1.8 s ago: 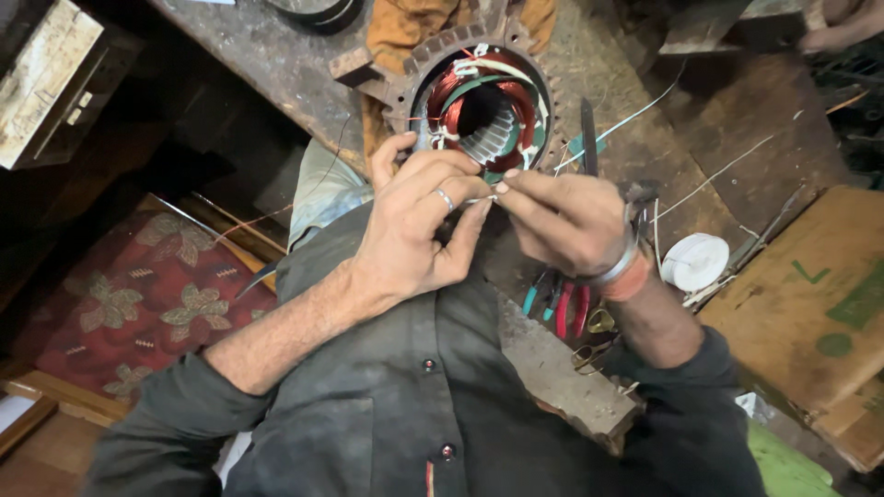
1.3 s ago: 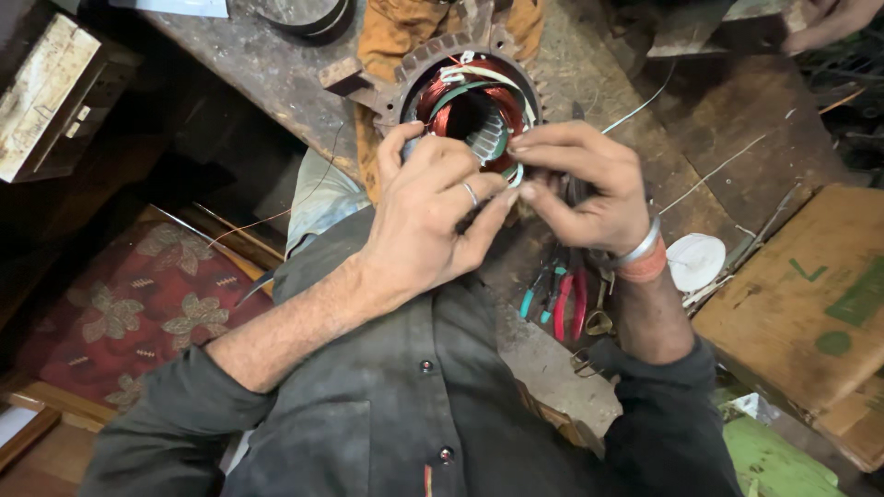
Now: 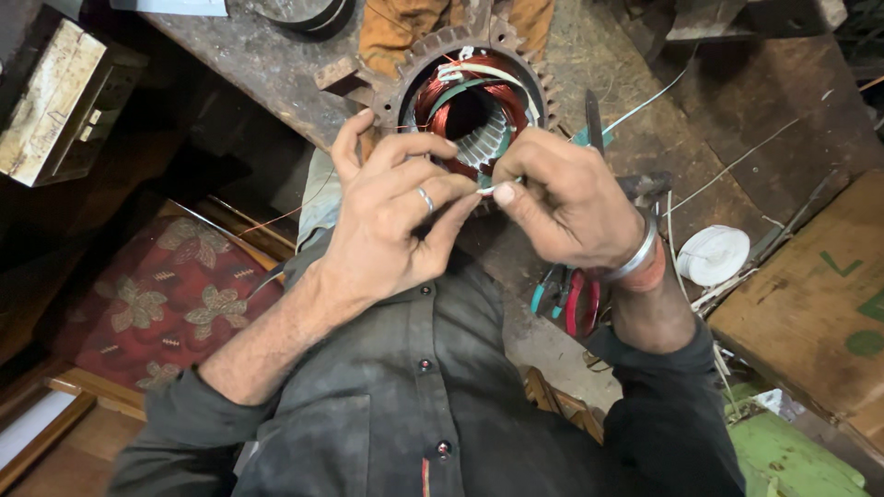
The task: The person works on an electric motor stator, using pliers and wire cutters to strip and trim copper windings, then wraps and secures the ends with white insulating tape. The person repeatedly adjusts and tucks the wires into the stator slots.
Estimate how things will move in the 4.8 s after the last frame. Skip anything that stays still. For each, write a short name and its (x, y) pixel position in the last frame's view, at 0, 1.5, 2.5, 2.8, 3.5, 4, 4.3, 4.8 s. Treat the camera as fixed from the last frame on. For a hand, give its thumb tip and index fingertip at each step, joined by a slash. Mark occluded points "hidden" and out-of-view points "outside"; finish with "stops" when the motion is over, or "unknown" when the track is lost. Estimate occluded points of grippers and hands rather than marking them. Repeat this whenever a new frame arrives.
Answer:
white insulating sleeve: (490, 189) (477, 181) (484, 104) (481, 118) (481, 133) (494, 136) (517, 137) (526, 128)
left hand: (474, 202)/(468, 192) (471, 209)/(462, 172) (452, 123)/(435, 98) (433, 142)/(428, 119) (431, 145)/(426, 122) (466, 149)/(459, 133) (501, 159)/(510, 127) (526, 131)/(495, 129)
right hand: (501, 190)/(508, 185) (510, 173)/(509, 164) (530, 130)/(534, 119) (534, 140)/(543, 128) (537, 140)/(544, 134) (533, 138)/(542, 133) stops

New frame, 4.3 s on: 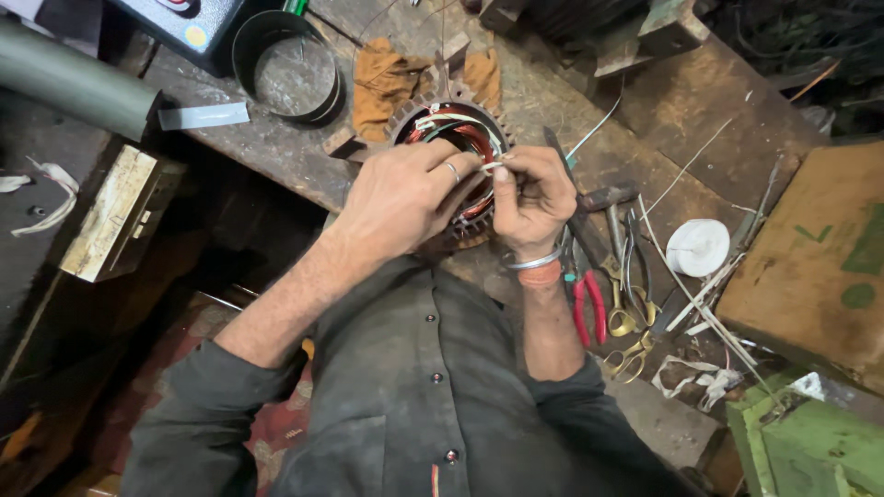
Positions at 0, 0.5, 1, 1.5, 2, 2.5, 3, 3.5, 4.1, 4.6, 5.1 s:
white insulating sleeve: (488, 166) (495, 159) (495, 162) (460, 171) (457, 167) (460, 165) (466, 166) (461, 169) (471, 165) (467, 167) (460, 172)
left hand: (477, 181)/(478, 155) (494, 159)/(470, 164) (476, 183)/(477, 158) (443, 192)/(442, 159) (426, 185)/(422, 169) (435, 176)/(432, 168) (444, 176)/(441, 170) (445, 179)/(439, 164) (452, 162)/(437, 172) (451, 175)/(440, 172) (452, 187)/(438, 174)

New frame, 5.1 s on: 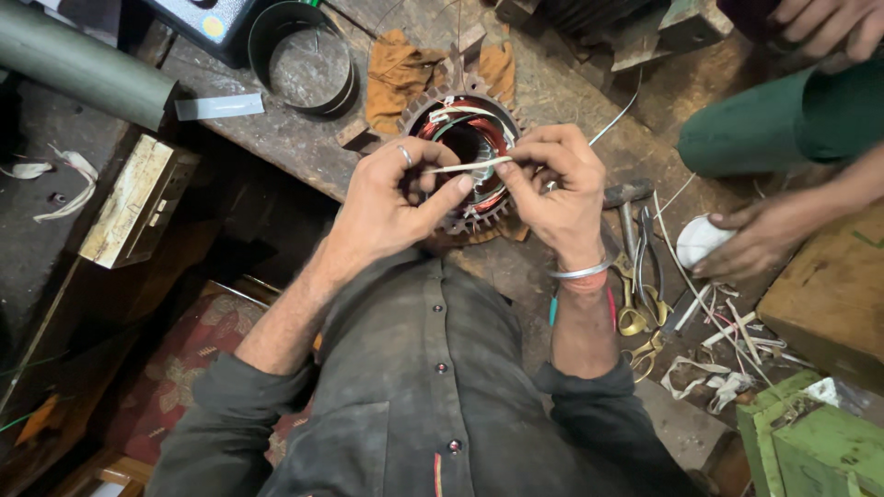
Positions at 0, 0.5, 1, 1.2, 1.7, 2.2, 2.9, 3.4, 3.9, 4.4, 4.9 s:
white insulating sleeve: (472, 166) (492, 160) (478, 164) (469, 169) (472, 183) (499, 200) (504, 185) (507, 181) (508, 171) (504, 176) (507, 182)
left hand: (464, 181)/(451, 168) (473, 168)/(460, 173) (449, 164)/(451, 163) (451, 189)/(449, 168) (460, 199)/(458, 178) (430, 226)/(465, 201) (473, 181)/(474, 169) (506, 194)/(492, 188) (499, 203)/(505, 173) (496, 206)/(493, 196) (491, 220)/(499, 184)
right hand: (503, 165)/(513, 153) (504, 166)/(510, 143) (505, 165)/(512, 145) (505, 163)/(507, 149) (510, 171)/(513, 162) (539, 191)/(531, 190) (524, 163)/(528, 159) (528, 164)/(522, 169) (528, 165)/(521, 165) (510, 161)/(515, 158) (518, 162)/(519, 150)

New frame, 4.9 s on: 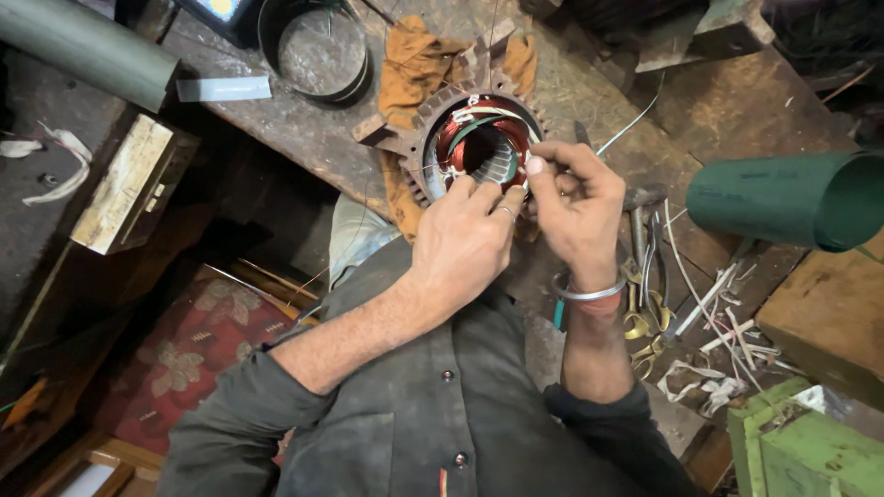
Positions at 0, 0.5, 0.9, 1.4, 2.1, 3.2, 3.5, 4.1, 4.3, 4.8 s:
electric motor stator with copper windings: (478, 149) (478, 149) (478, 149) (478, 149) (478, 149) (476, 161) (472, 169) (476, 162) (478, 158) (471, 175)
left hand: (505, 224)/(516, 188) (506, 239)/(505, 212) (501, 239)/(505, 195) (500, 249)/(514, 195) (432, 244)/(429, 224) (493, 262)/(474, 191) (510, 277)/(469, 216) (496, 270)/(480, 205) (500, 258)/(482, 202) (484, 232)/(475, 209)
right hand: (536, 165)/(537, 153) (548, 167)/(542, 151) (514, 127)/(580, 49) (466, 148)/(522, 18) (507, 237)/(652, 26) (542, 200)/(535, 176) (533, 222)/(507, 184) (528, 189)/(521, 179) (551, 158)/(555, 129) (401, 104)/outside

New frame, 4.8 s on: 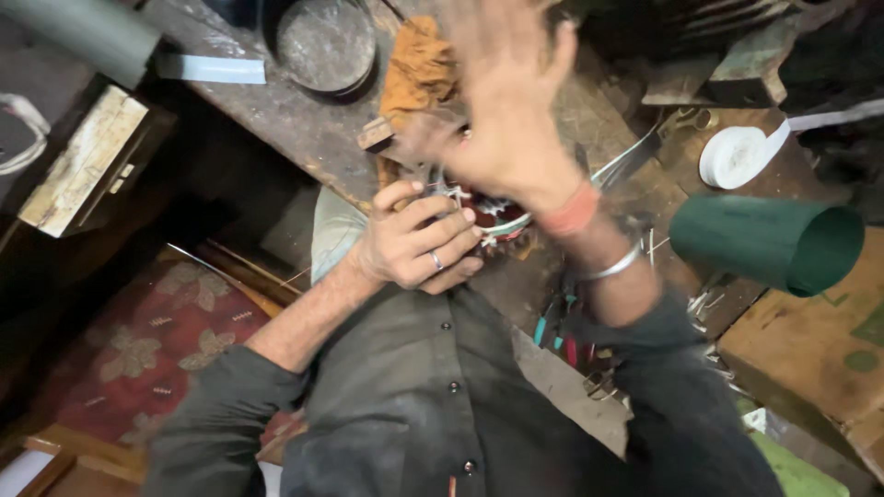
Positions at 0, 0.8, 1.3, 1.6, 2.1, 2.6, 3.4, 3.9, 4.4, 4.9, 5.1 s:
electric motor stator with copper windings: (472, 193) (486, 172) (484, 171) (476, 167) (475, 166) (478, 176) (487, 180) (496, 189) (487, 183) stops
left hand: (481, 254)/(476, 231) (511, 254)/(482, 227) (494, 238)/(478, 210) (410, 202)/(389, 174) (404, 209)/(390, 180) (322, 260)/(324, 238) (384, 310)/(410, 207) (453, 161)/(419, 72) (412, 153)/(404, 145) (347, 360)/(328, 350) (359, 370)/(335, 351)
right hand: (411, 117)/outside (562, 135)/(583, 86) (536, 167)/(563, 115) (522, 231)/(551, 188) (485, 253)/(544, 202) (391, 239)/(539, 230) (485, 259)/(564, 171) (561, 325)/(562, 319) (677, 492)/(681, 496) (404, 264)/(394, 249) (451, 287)/(433, 275)

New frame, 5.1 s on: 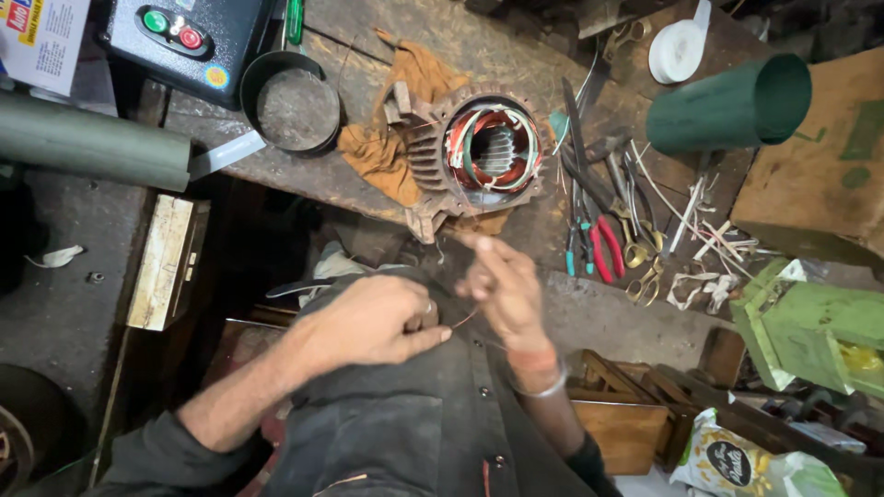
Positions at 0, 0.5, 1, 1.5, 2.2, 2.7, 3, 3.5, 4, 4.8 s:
left hand: (441, 332)/(415, 328) (456, 224)/(472, 206) (464, 230)/(471, 209) (444, 143)/(432, 112) (447, 306)/(434, 289) (462, 183)/(485, 153) (459, 195)/(475, 161) (450, 209)/(465, 168) (461, 214)/(474, 166) (449, 194)/(467, 166)
right hand: (484, 248)/(465, 245) (550, 345)/(534, 345) (583, 354)/(574, 365) (482, 257)/(482, 250) (511, 234)/(502, 214) (511, 207)/(515, 194) (495, 213)/(500, 201) (485, 211)/(489, 197) (484, 211)/(490, 190) (458, 232)/(481, 201)

